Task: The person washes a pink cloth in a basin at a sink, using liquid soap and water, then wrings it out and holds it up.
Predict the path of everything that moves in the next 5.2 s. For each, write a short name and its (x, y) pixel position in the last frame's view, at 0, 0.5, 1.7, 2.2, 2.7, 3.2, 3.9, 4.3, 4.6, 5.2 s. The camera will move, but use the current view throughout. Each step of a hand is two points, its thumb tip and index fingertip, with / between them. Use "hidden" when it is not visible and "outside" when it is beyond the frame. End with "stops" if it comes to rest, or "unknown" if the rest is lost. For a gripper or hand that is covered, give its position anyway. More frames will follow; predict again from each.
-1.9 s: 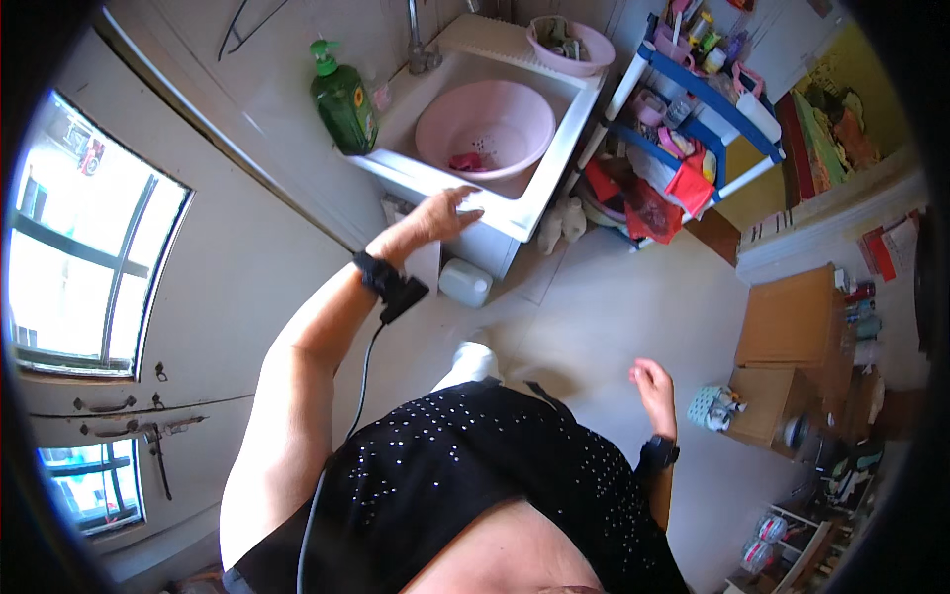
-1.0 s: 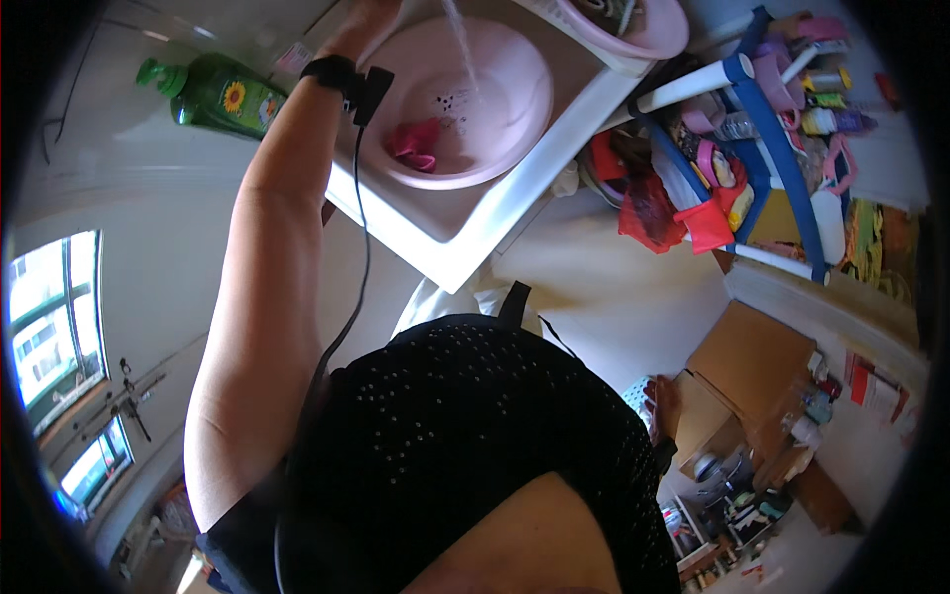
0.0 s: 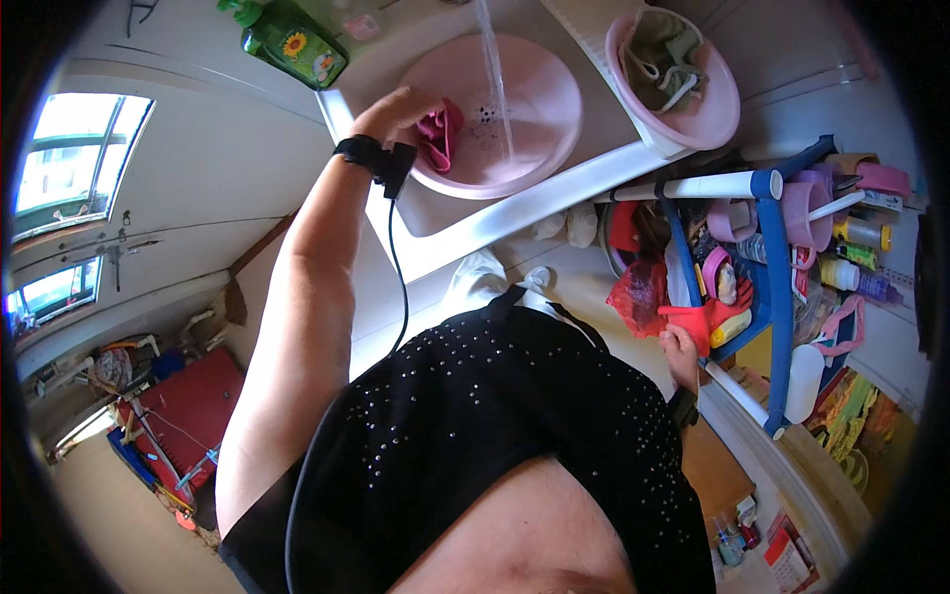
pink cloth: (439, 134) (476, 59) (476, 117) stops
left hand: (442, 106)/(441, 114) (434, 93)/(444, 94) (447, 211)/(445, 199) (438, 209)/(436, 189) (423, 208)/(424, 197) (433, 204)/(435, 193) (406, 171)/(410, 160) (353, 84)/(347, 59) (356, 52)/(344, 21) (449, 14)/outside
right hand: (666, 335)/(666, 327) (661, 310)/(661, 303) (635, 316)/(634, 314) (630, 303)/(628, 302) (630, 309)/(628, 309) (631, 326)/(629, 327) (649, 298)/(648, 293) (608, 172)/(594, 158) (447, 124)/(432, 122) (584, 92)/(555, 92)

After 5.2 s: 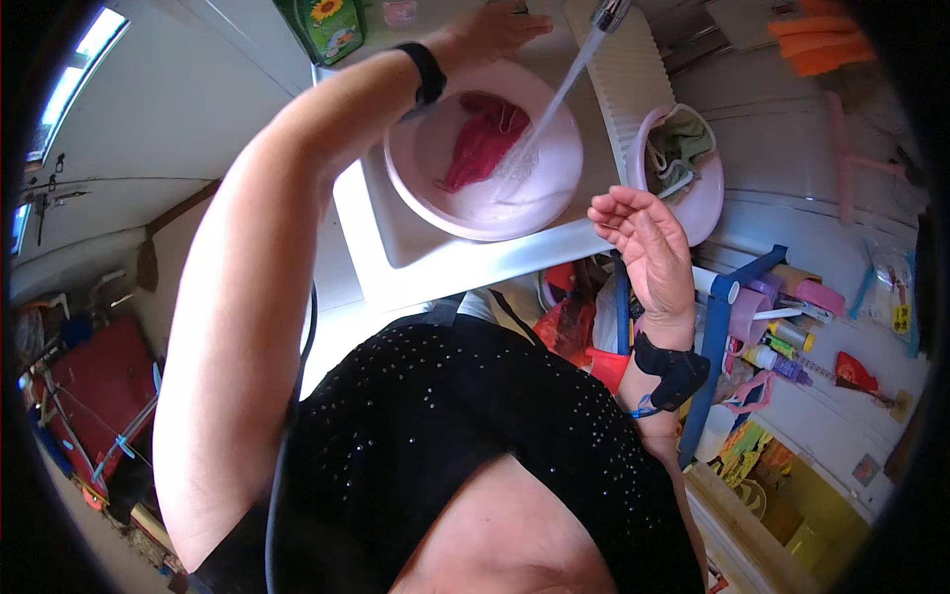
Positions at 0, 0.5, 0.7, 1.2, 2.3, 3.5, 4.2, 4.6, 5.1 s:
pink cloth: (482, 140) (482, 140) (482, 140) (482, 140) (482, 140) (482, 140) (481, 148) (512, 121) (488, 136)
small clear soap bottle: (399, 10) (422, 41) (432, 54) (457, 92) (431, 175) outside outside stops
left hand: (501, 31)/(535, 27) outside outside (441, 15)/(430, 16) (454, 83)/(417, 109) outside (463, 166)/(470, 160) (527, 157)/(527, 157) (473, 157)/(478, 147)
right hand: (644, 208)/(613, 190) (541, 122)/(515, 114) (483, 81)/(462, 79) (510, 106)/(476, 109) (473, 167)/(435, 172) (527, 155)/(507, 161) (548, 208)/(566, 188) (545, 211)/(556, 198) (549, 209)/(566, 183)

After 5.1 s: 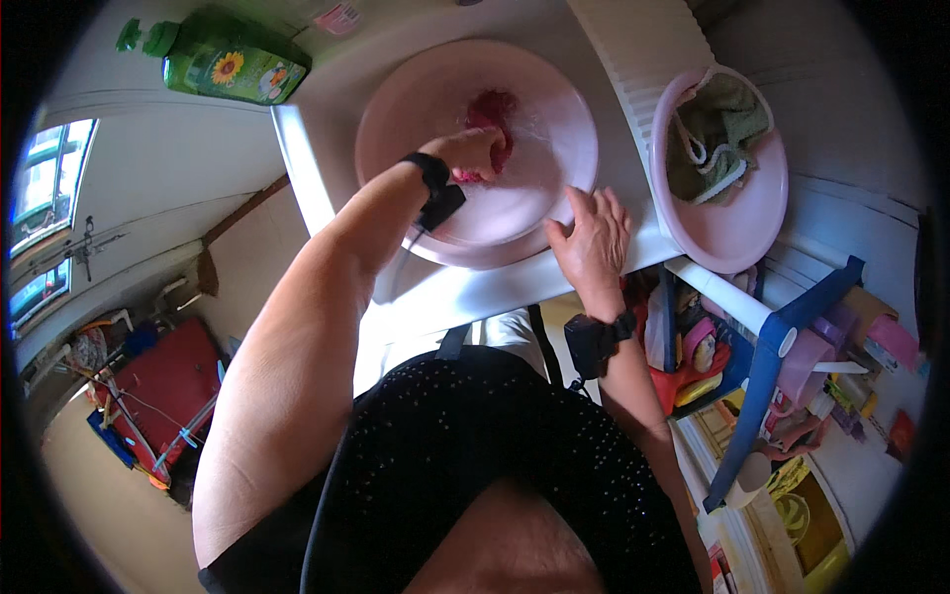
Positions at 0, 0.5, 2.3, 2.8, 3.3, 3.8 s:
pink cloth: (490, 131) (520, 166) (533, 139) (495, 132) (519, 148) (508, 144)
left hand: (478, 157)/(485, 143) (538, 190)/(541, 177) (560, 149)/(553, 147) (492, 136)/(490, 123) (553, 191)/(550, 176) (550, 86)/(532, 89)
right hand: (559, 219)/(577, 185) (546, 125)/(533, 130) (545, 134)/(520, 122) (555, 138)/(562, 146) (543, 130)/(536, 121) (553, 112)/(540, 119)

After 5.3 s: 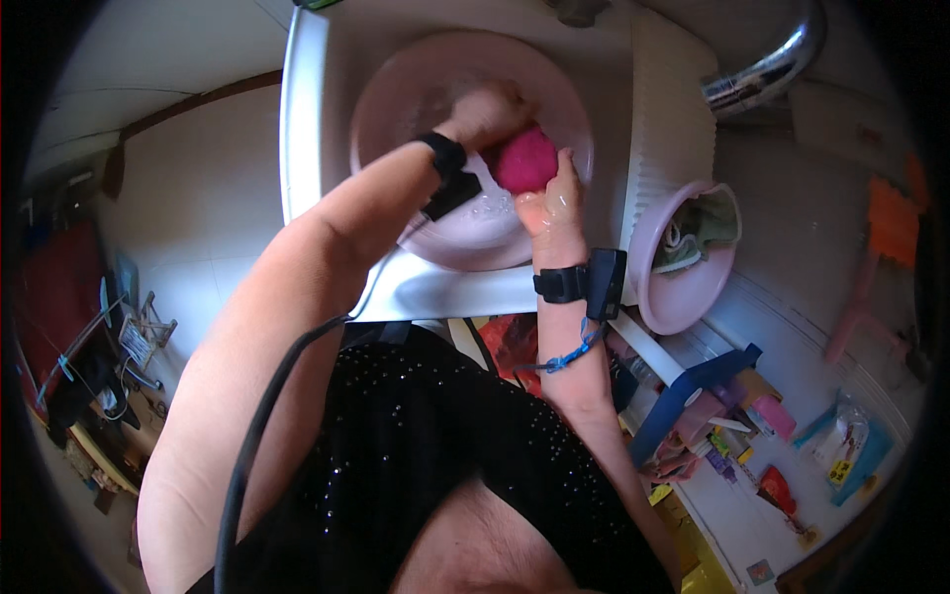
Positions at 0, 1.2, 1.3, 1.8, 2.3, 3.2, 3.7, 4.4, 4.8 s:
pink cloth: (524, 159) (560, 184) (548, 157) (515, 164) (551, 194) (567, 185) (498, 127) (514, 172) (510, 180)
left hand: (529, 109)/(517, 104) (585, 231)/(559, 212) (566, 174)/(547, 172) (509, 112)/(493, 111) (552, 220)/(558, 209) (577, 195)/(562, 190) (467, 97)/(459, 95) (543, 132)/(523, 142) (541, 135)/(522, 156)
right hand: (566, 143)/(548, 135) (564, 179)/(543, 159) (561, 149)/(522, 143) (557, 148)/(538, 139) (575, 149)/(547, 149) (540, 162)/(514, 159) (555, 180)/(549, 169) (529, 145)/(509, 140) (540, 145)/(511, 138)

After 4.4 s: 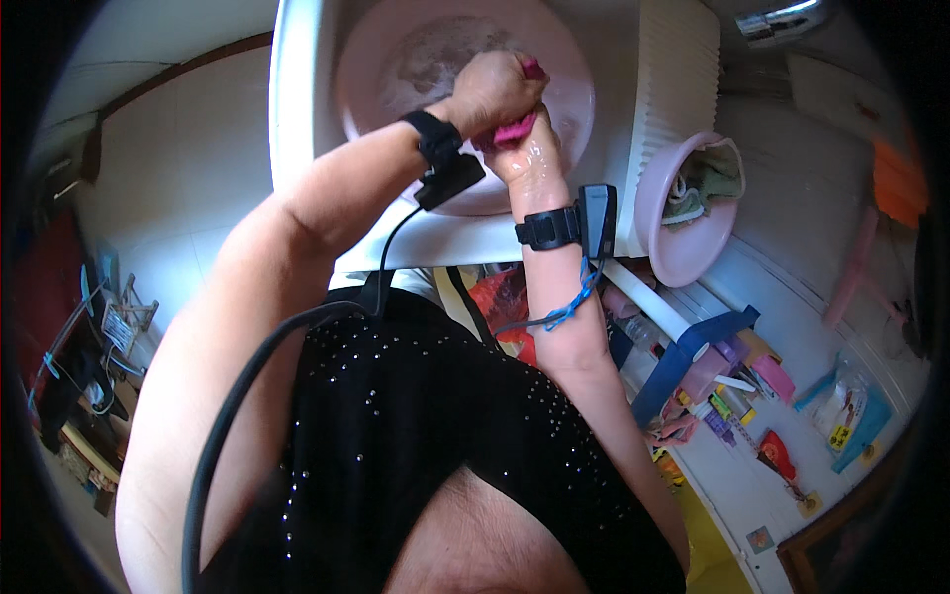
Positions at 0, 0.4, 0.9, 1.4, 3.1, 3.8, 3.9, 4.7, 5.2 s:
pink cloth: (515, 119) (512, 126) (578, 133) (513, 86) (530, 123) (510, 80) (499, 68) (563, 135) (530, 85)
left hand: (549, 77)/(527, 87) (548, 79)/(525, 101) (597, 137)/(571, 144) (523, 127)/(528, 123) (560, 183)/(553, 176) (480, 47)/(485, 30) (470, 70)/(474, 61) (591, 190)/(582, 186) (485, 39)/(488, 17)
right hand: (531, 92)/(509, 89) (544, 92)/(512, 85) (590, 131)/(561, 102) (546, 99)/(526, 109) (544, 111)/(527, 93) (583, 106)/(556, 99) (576, 116)/(553, 119) (571, 116)/(539, 103) (597, 100)/(569, 91)

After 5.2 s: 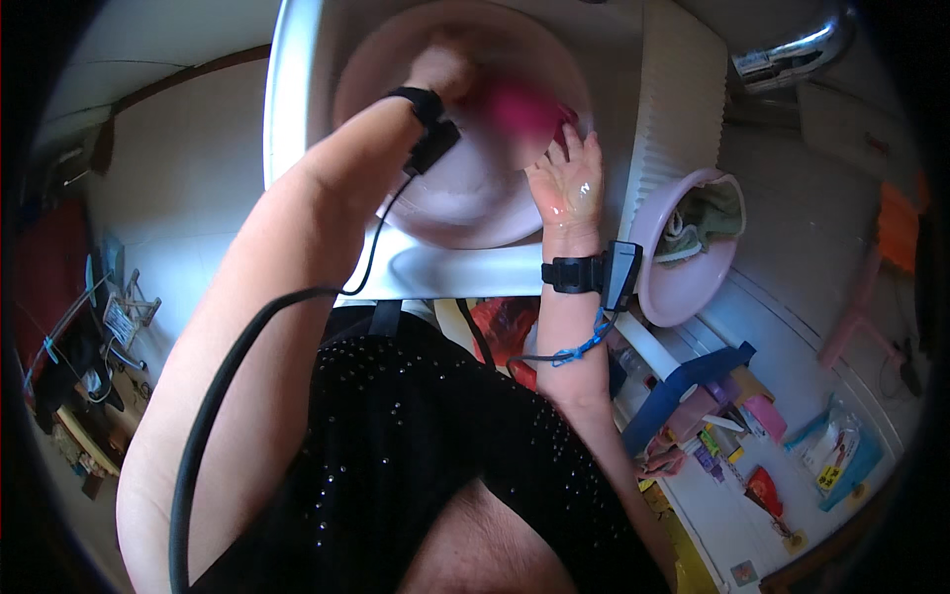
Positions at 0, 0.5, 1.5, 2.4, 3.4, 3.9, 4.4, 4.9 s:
pink cloth: (522, 110) (476, 95) (512, 109) (534, 150) (485, 126) (528, 150) (524, 114) (474, 110)
left hand: (477, 64)/(480, 41) (471, 123)/(466, 119) (496, 59)/(484, 62) (559, 218)/(552, 208) (458, 101)/(460, 100) (567, 214)/(558, 211) (478, 68)/(479, 56) (455, 91)/(451, 86)
right hand: (586, 127)/(560, 116) (524, 135)/(505, 141) (569, 135)/(552, 121) (552, 132)/(529, 117) (537, 148)/(523, 152) (553, 140)/(530, 124) (593, 116)/(565, 102) (540, 151)/(519, 150)

